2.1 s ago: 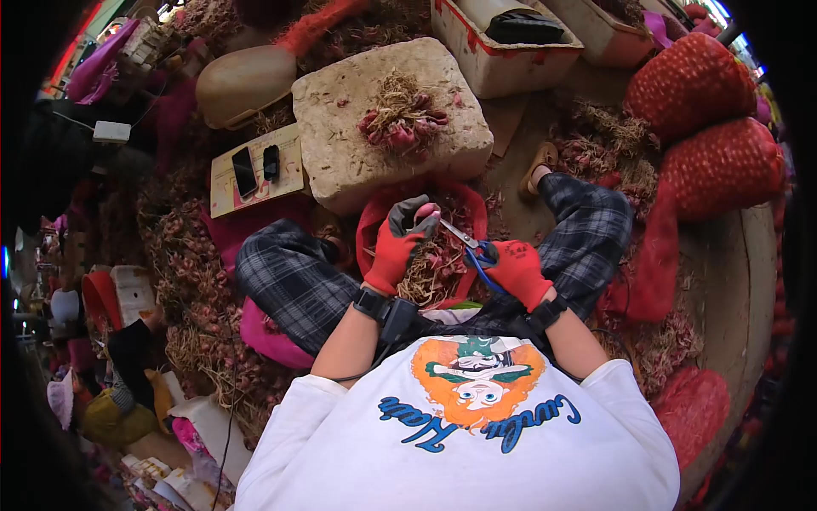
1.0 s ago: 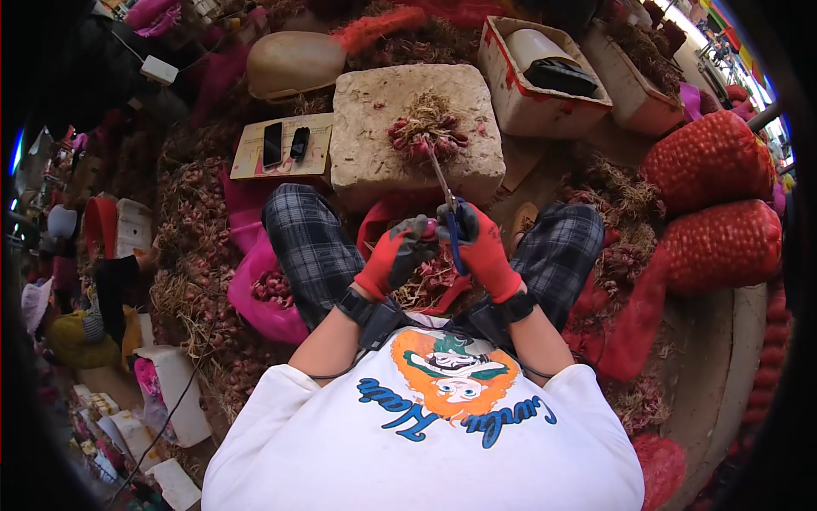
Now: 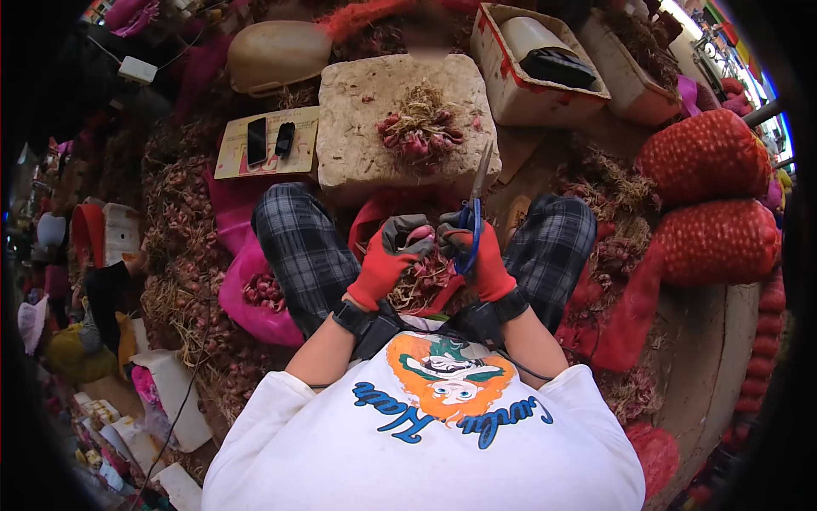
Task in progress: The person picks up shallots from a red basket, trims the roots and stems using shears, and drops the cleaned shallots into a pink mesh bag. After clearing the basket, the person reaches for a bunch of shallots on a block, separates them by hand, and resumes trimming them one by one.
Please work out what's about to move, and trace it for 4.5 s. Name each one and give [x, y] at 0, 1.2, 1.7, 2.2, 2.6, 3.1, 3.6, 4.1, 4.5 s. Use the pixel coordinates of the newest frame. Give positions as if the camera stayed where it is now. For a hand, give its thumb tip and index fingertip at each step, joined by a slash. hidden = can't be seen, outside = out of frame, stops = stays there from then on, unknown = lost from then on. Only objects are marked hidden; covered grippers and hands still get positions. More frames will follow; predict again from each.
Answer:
blue-handled shears: [475, 202] [452, 224] [462, 224] [459, 227] [460, 225] [462, 228] [453, 232] [494, 198] [487, 171]
left hand: [426, 246]/[422, 223] [170, 256]/[154, 234] outside [303, 384]/[269, 366] [365, 372]/[309, 360] [373, 413]/[367, 419] [415, 466]/[461, 480] [410, 191]/[414, 186] [389, 128]/[379, 114]
right hand: [449, 232]/[449, 219] [452, 241]/[445, 240] [456, 241]/[458, 242] [452, 243]/[454, 236] [458, 244]/[463, 233] [457, 246]/[463, 236] [455, 247]/[461, 242] [483, 209]/[476, 204] [483, 186]/[476, 186]

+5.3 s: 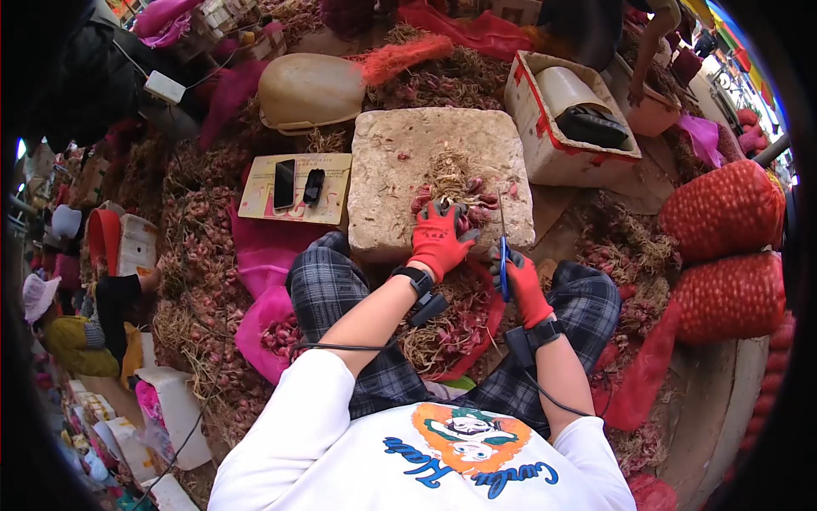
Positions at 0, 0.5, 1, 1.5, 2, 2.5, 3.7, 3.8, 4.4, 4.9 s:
blue-handled shears: [503, 243] [524, 235] [499, 249] [450, 252] [443, 227] [503, 287] [484, 295] [490, 292] [485, 296] [494, 293]
shallot with pale stem: hidden hidden hidden hidden [393, 211] [459, 319] [456, 321] [457, 322] [454, 321] [456, 316]
left hand: [467, 237]/[447, 208] [490, 242]/[495, 210] [408, 181]/[411, 174] [396, 197]/[400, 196] [390, 197]/[399, 196] [461, 329]/[465, 313] [453, 337]/[456, 332] [454, 342]/[457, 338] [448, 319]/[457, 310] [451, 313]/[460, 304]
right hand: [498, 259]/[490, 255] [520, 251]/[513, 244] [494, 264]/[486, 268] [456, 262]/[442, 282] [443, 245]/[436, 247] [484, 313]/[480, 306] [469, 320]/[472, 310] [474, 319]/[475, 311] [472, 322]/[471, 308] [477, 321]/[478, 309]

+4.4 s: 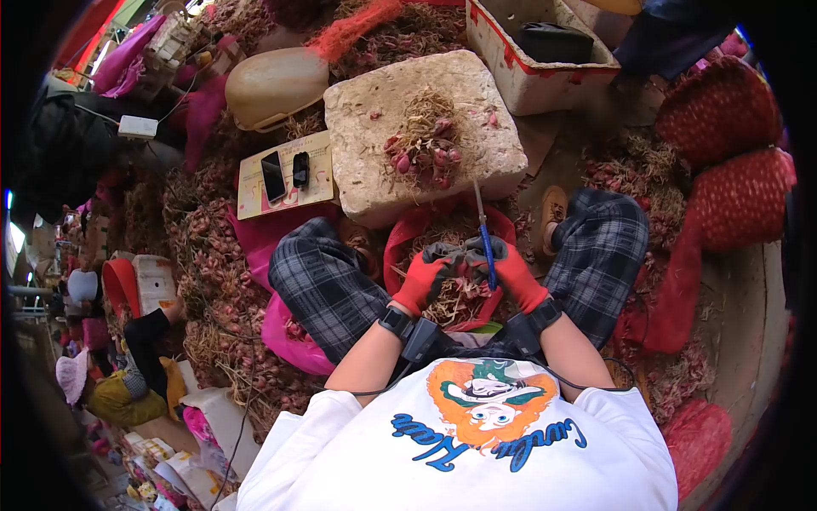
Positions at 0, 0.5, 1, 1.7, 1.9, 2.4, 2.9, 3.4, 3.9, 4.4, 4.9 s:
blue-handled shears: [484, 226] [494, 222] [477, 229] [491, 225] [478, 270] [489, 267] [454, 230] [471, 213] [471, 222] [488, 216] [488, 217]
shallot with pale stem: [458, 259] [459, 254] [455, 256] [451, 249] [426, 240] [435, 245] [446, 247] [455, 257] [459, 249] stops
left hand: [453, 259]/[460, 248] [452, 251]/[461, 241] [459, 267]/[464, 249] [436, 237]/[458, 240] [415, 226]/[440, 234] [415, 227]/[443, 238] [443, 248]/[457, 241] [445, 242]/[462, 243] [452, 244]/[462, 242] stops
right hand: [476, 255]/[473, 242] [482, 254]/[482, 243] [471, 259]/[473, 241] [489, 254]/[486, 244] [483, 288]/[489, 280] [495, 291]/[500, 277] [456, 259]/[459, 233] [468, 243]/[472, 221] [470, 256]/[471, 230] [477, 243]/[477, 230] [478, 247]/[479, 236]

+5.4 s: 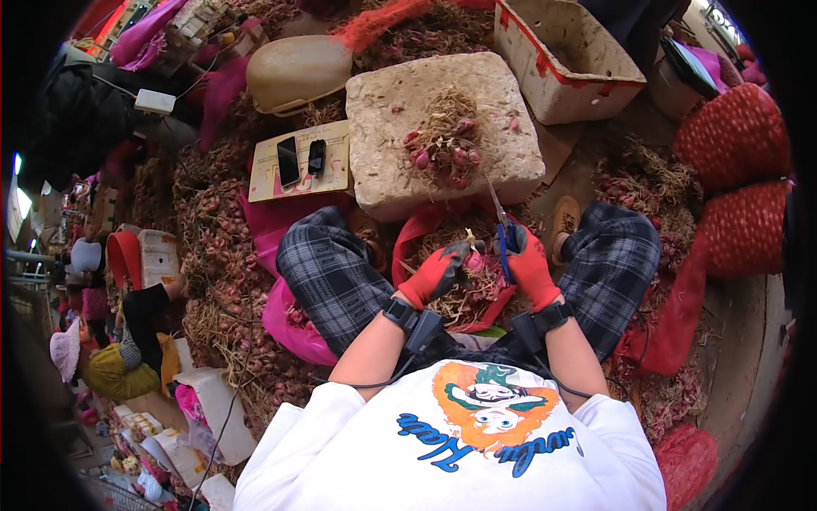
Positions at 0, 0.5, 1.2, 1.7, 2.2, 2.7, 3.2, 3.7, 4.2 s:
blue-handled shears: [502, 221] [485, 235] [478, 242] [488, 235] [492, 230] [499, 222] [489, 227] [479, 246] [496, 225]
left hand: [465, 248]/[480, 246] [467, 259]/[477, 253] [463, 269]/[470, 260] [462, 251]/[463, 263] [466, 267]/[473, 246] [474, 262]/[475, 251] [478, 266]/[479, 255] [471, 264]/[471, 255] [460, 253]/[462, 230]
right hand: [497, 247]/[500, 231] [490, 252]/[494, 236] [486, 261]/[488, 242] [481, 264]/[482, 246] [484, 255]/[486, 239] [488, 245]/[495, 231] [484, 261]/[491, 244] [483, 268]/[486, 248] [492, 251]/[493, 241]

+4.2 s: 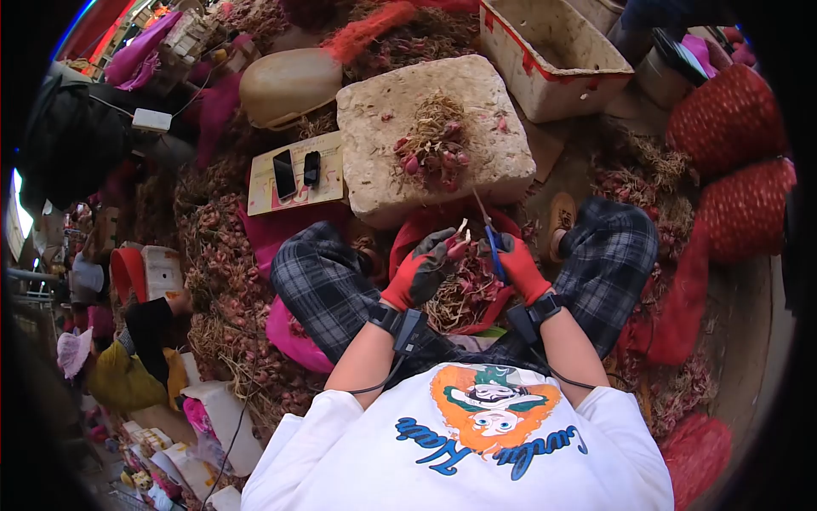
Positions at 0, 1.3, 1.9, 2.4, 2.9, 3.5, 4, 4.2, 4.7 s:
blue-handled shears: [488, 225] [500, 220] [490, 248] [485, 263] stops
shallot with pale stem: [457, 249] [472, 258] [441, 229] [451, 236] [454, 242] [437, 234] [447, 242] [438, 234] [444, 239]
left hand: [451, 255]/[454, 232] [466, 259]/[471, 248] [424, 222]/[438, 222] [438, 238]/[447, 236] [444, 239]/[454, 239] [426, 231]/[443, 223] [435, 234]/[449, 232] [426, 227]/[438, 218] [431, 234]/[445, 225]
right hand: [486, 251]/[486, 242] [490, 251]/[484, 240] [487, 270]/[500, 254] [479, 285]/[491, 270] [483, 284]/[488, 272] [481, 287]/[491, 285] [486, 290]/[496, 276] [491, 287]/[503, 266] [485, 288]/[496, 278]

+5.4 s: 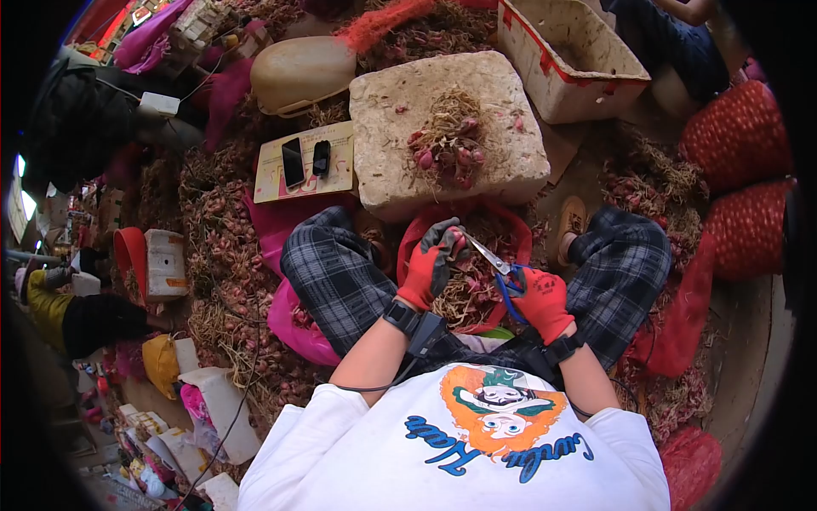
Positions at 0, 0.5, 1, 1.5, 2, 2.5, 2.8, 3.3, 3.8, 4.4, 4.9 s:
blue-handled shears: [502, 267] [510, 256] [500, 250] [491, 185] [437, 110] [451, 116] [463, 159] [430, 180] [435, 186] [434, 184] [537, 199]
bunch of shallots with dry stems: [448, 137] [448, 137] [448, 137] [456, 134] [453, 127] [432, 133] [432, 131] [439, 132] stops
shallot with pale stem: [456, 235] [266, 259] hidden hidden hidden hidden hidden hidden hidden hidden hidden
left hand: [449, 232]/[456, 221] [253, 256]/[256, 240] [358, 182]/[344, 162] [427, 146]/[417, 140] [420, 129]/[422, 125] [396, 150]/[400, 134] [377, 131]/[388, 136] [379, 131]/[391, 141] [379, 134]/[392, 140] [381, 136]/[391, 148] [397, 166]/[409, 139]
right hand: [505, 293]/[519, 279] [504, 275]/[512, 268] [503, 275]/[501, 265] [485, 206]/[486, 194] [438, 133]/[442, 110] [452, 123]/[453, 112] [460, 172]/[454, 183] [431, 189]/[425, 211] [431, 198]/[427, 220] [430, 193]/[424, 214] [537, 211]/[544, 221]

